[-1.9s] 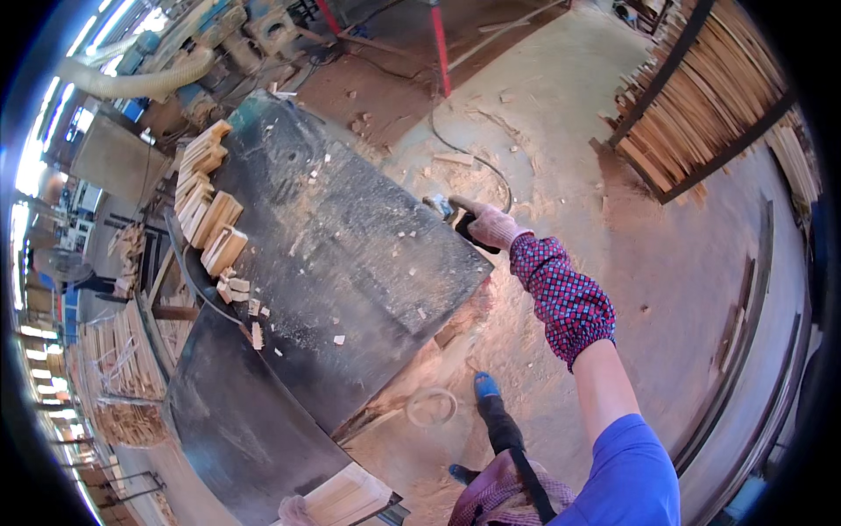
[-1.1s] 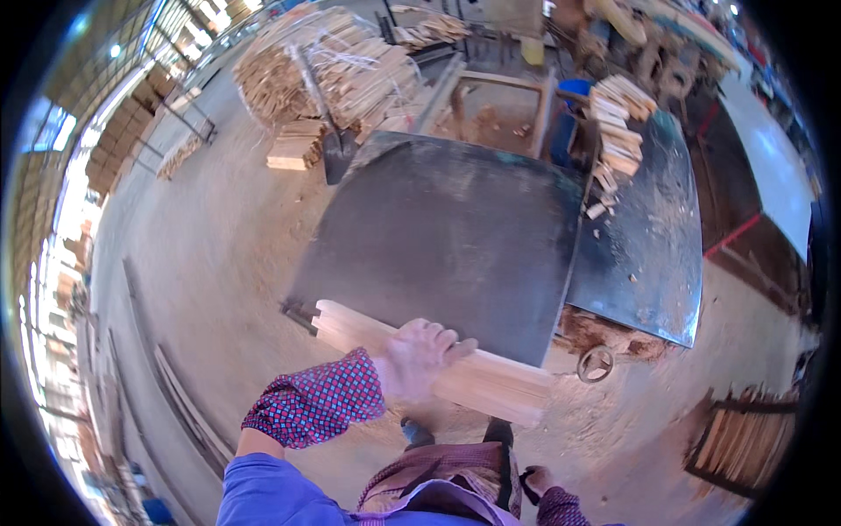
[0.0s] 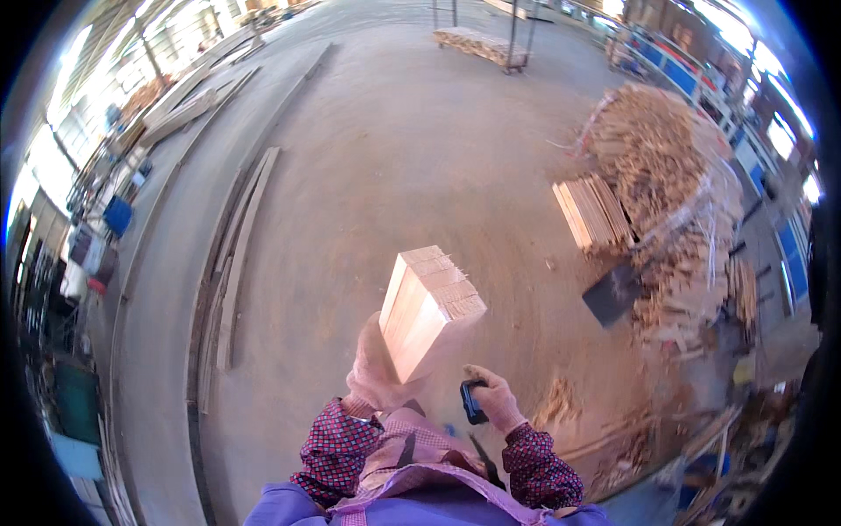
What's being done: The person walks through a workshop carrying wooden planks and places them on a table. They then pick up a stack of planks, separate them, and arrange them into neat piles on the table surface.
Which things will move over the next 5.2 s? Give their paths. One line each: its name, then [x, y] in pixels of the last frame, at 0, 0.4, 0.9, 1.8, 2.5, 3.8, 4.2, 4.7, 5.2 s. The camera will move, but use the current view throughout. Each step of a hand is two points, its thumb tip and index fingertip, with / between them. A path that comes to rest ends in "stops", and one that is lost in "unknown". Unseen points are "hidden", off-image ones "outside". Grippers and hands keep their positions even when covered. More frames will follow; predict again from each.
stack of wooden planks: [423, 320] [434, 173] [449, 112] [499, 66] [510, 54] [556, 24] [553, 22] [544, 22] [553, 20]
black handheld device: [473, 401] [510, 284] [508, 205] hidden hidden hidden [571, 44] [571, 37] [578, 43]
left hand: [426, 374]/[395, 314] [447, 210]/[417, 171] [451, 110]/[439, 107] [490, 54]/[492, 62] [498, 42]/[499, 48] [559, 26]/[554, 23] [556, 25]/[551, 22] [548, 22]/[538, 20] [556, 21]/[549, 19]
right hand: [472, 386]/[467, 368] [514, 268]/[511, 259] [510, 204]/[504, 206] [525, 89]/[522, 97] [538, 60]/[535, 65] [563, 43]/[560, 45] [572, 42]/[569, 43] [572, 35]/[570, 37] [580, 42]/[578, 44]

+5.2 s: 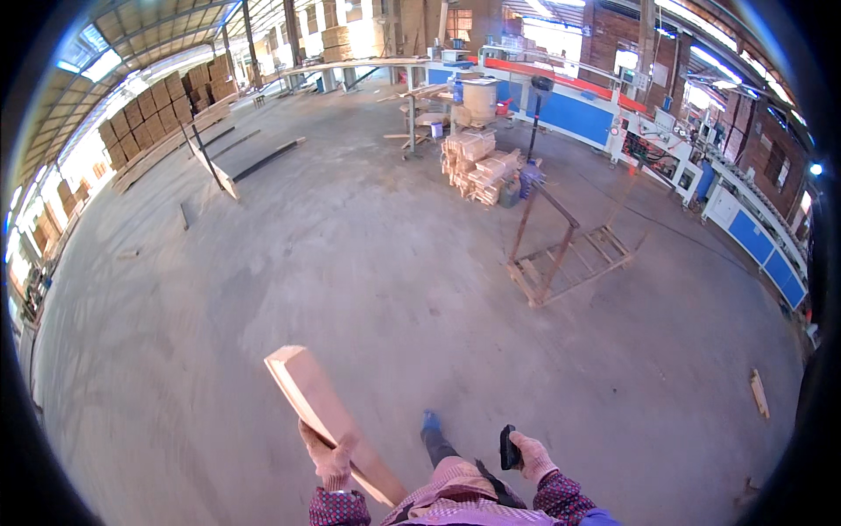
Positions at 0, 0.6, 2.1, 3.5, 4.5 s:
stack of wooden planks: [328, 423] [268, 310] [313, 135] [346, 120] [400, 94]
black handheld device: [509, 448] [383, 271] [380, 154] [433, 131] hidden
left hand: [355, 441]/[306, 413] [270, 294]/[244, 296] [315, 126]/[309, 132] [349, 114]/[346, 118] [399, 92]/[401, 94]
right hand: [513, 435]/[507, 440] [380, 260]/[376, 267] [387, 150]/[380, 153] [430, 129]/[433, 134] [420, 109]/[434, 106]

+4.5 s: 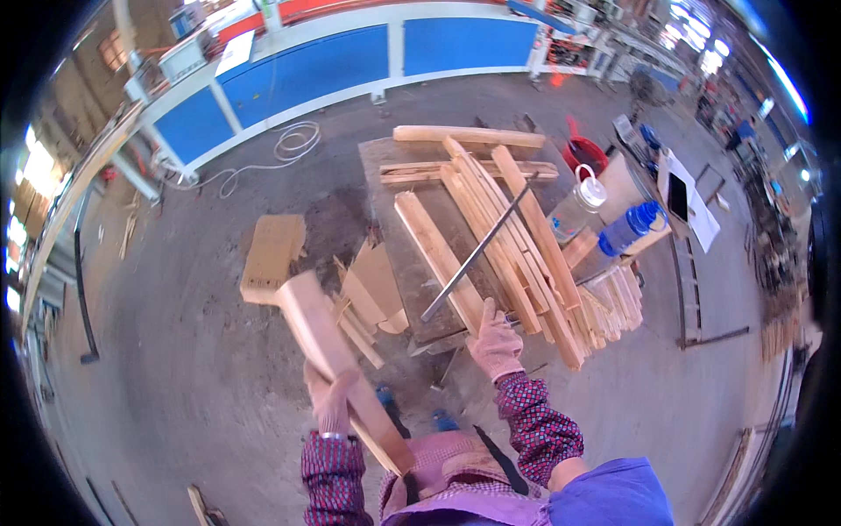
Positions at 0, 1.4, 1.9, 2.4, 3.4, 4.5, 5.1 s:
stack of wooden planks: [339, 368] [395, 258] [412, 261] stops
long thin metal bar: [480, 247] [480, 247] [480, 247] [474, 212] [545, 209] stops
bundle of wooden slats: [451, 274] [494, 296] [499, 307] [520, 348] [513, 316] [510, 296] [467, 318]
left hand: [351, 376]/[319, 351] [423, 240]/[376, 227] [491, 323]/[450, 291] [475, 299]/[475, 301] [525, 313]/[511, 306] [497, 298]/[502, 295] [461, 335]/[488, 298]
right hand: [470, 342]/[495, 299] [510, 387]/[531, 355] [514, 396]/[537, 361] [535, 437]/[533, 406] [529, 412]/[534, 371] [583, 391]/[569, 392] [545, 444]/[542, 441]

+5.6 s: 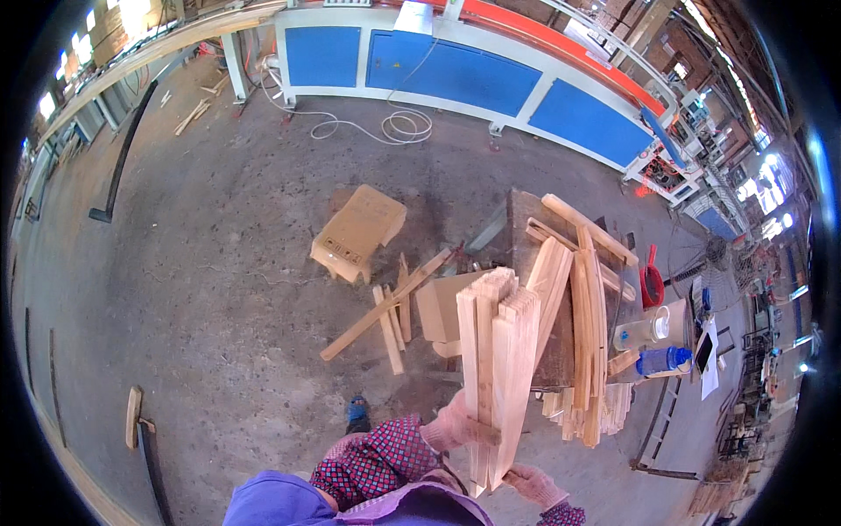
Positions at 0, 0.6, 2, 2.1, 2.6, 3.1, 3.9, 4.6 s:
bundle of wooden slats: [497, 375] [504, 367] [335, 374] [335, 367] [335, 366] [356, 376] [344, 382] [269, 360]
pair of short wooden slats: [389, 329] [389, 329] [384, 314] [387, 312] [382, 332] [381, 345] [354, 344] hidden
left hand: [498, 440]/[508, 397] [491, 440]/[497, 399] [334, 370]/[343, 380] [336, 366]/[346, 377] [340, 365]/[346, 373] [351, 375]/[372, 382] [328, 388]/[364, 382] [257, 371]/[288, 365]
right hand: [503, 477]/[498, 470] [493, 465]/[492, 440] [385, 348]/[408, 339] [388, 342]/[411, 332] [380, 343]/[385, 345] [389, 388]/[399, 389] [370, 401]/[375, 398] [353, 345]/[363, 350]

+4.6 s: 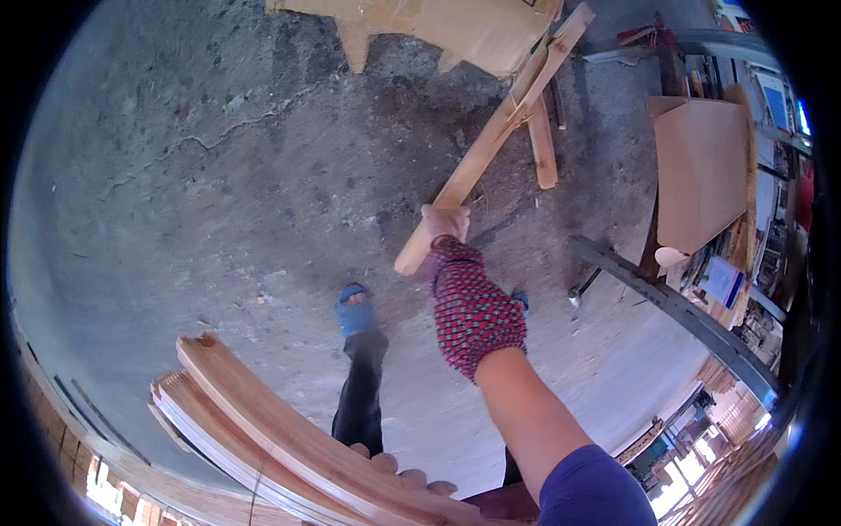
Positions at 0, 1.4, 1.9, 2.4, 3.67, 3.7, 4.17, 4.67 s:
bundle of wooden slats: [302, 454] outside [568, 520] outside hidden hidden hidden hidden
long cracked wooden slat: [489, 142] [512, 305] [496, 327] [598, 433] hidden hidden hidden hidden
right hand: [425, 209]/[442, 212] [508, 418]/[511, 407] [469, 383]/[473, 372] [551, 468]/[554, 445] unknown

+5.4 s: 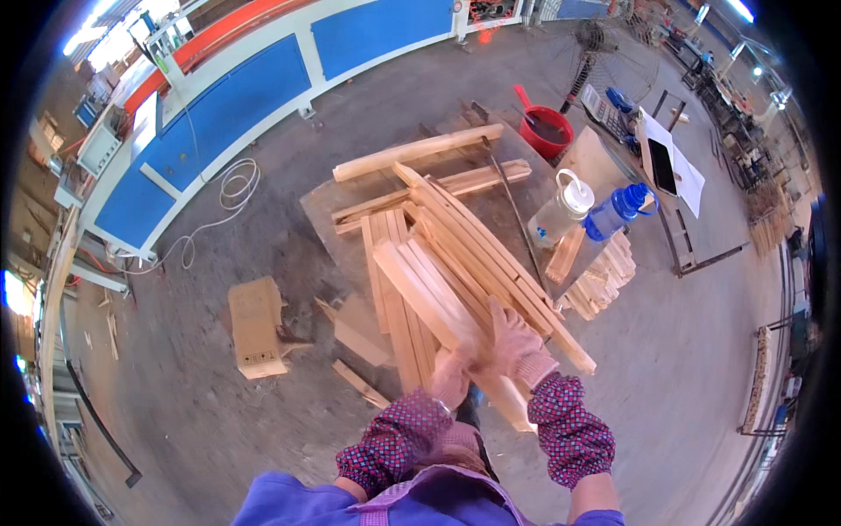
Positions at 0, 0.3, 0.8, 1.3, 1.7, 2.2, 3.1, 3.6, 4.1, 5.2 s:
bundle of wooden slats: [447, 322] [452, 309] [454, 305] [470, 312] [476, 303] [476, 307] [476, 307] [476, 307] [476, 310] [684, 345]
rounded wooden plank: [418, 150] [418, 150] [418, 150] [418, 150] [418, 150] [418, 150] [433, 289] [440, 331] hidden hidden
pile of long wooden slats: [489, 256] [489, 256] [471, 232] [491, 250] [513, 253] [515, 249] [515, 249] [515, 249] [516, 257] [730, 316]
left hand: [465, 340]/[475, 333] [464, 323]/[465, 317] [458, 310]/[459, 303] [478, 317]/[471, 311] [484, 303]/[441, 279] [424, 187]/[404, 155] [446, 351]/[427, 348] [461, 374]/[440, 354] [434, 310]/[418, 301] [645, 400]/[638, 369]
right hand: [469, 368]/[501, 297] [470, 355]/[492, 286] [483, 306]/[488, 267] [517, 269]/[529, 269] [514, 288]/[551, 262] [477, 308]/[513, 270] [497, 295]/[532, 266] [507, 278]/[525, 274] [511, 273]/[529, 277] [706, 372]/[712, 357]

